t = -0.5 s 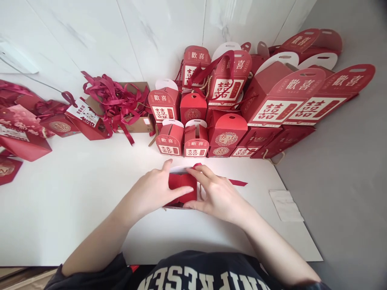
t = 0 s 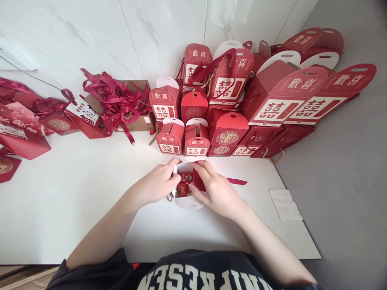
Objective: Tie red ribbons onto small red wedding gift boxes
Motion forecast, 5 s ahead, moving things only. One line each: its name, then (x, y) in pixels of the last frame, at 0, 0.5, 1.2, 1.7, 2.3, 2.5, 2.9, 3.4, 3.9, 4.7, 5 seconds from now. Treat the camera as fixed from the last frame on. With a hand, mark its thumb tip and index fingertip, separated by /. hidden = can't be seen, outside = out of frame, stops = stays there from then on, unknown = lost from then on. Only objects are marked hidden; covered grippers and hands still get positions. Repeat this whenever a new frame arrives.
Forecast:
small red gift box: (189, 185) (199, 173) (203, 166) (199, 163) (199, 165) stops
red satin ribbon: (236, 181) (222, 191) (233, 171) (220, 177) (221, 188) (222, 191) (225, 202) (216, 200) (214, 201) (215, 210) (211, 201)
left hand: (177, 174)/(183, 170) (184, 165)/(186, 152) (184, 167)/(187, 170) (197, 173)/(194, 144) (200, 168)/(199, 150) (200, 167)/(199, 148) (199, 164)/(199, 162) (204, 177)/(209, 170) (202, 178)/(209, 178) (205, 178)/(205, 178) (196, 161)/(194, 158)
right hand: (196, 185)/(192, 164) (223, 168)/(218, 156) (227, 180)/(229, 167) (215, 172)/(209, 165) (223, 164)/(216, 163) (227, 164)/(225, 154) (218, 171)/(215, 170) (218, 181)/(210, 170) (217, 174)/(209, 208) (204, 185)/(206, 189) (207, 175)/(205, 189)

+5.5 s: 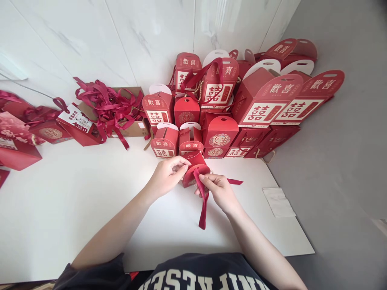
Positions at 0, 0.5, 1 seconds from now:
left hand: (190, 166)/(192, 167) (196, 165)/(190, 178) (200, 163)/(195, 175)
right hand: (200, 174)/(197, 190) (203, 171)/(208, 182) (203, 169)/(205, 178)

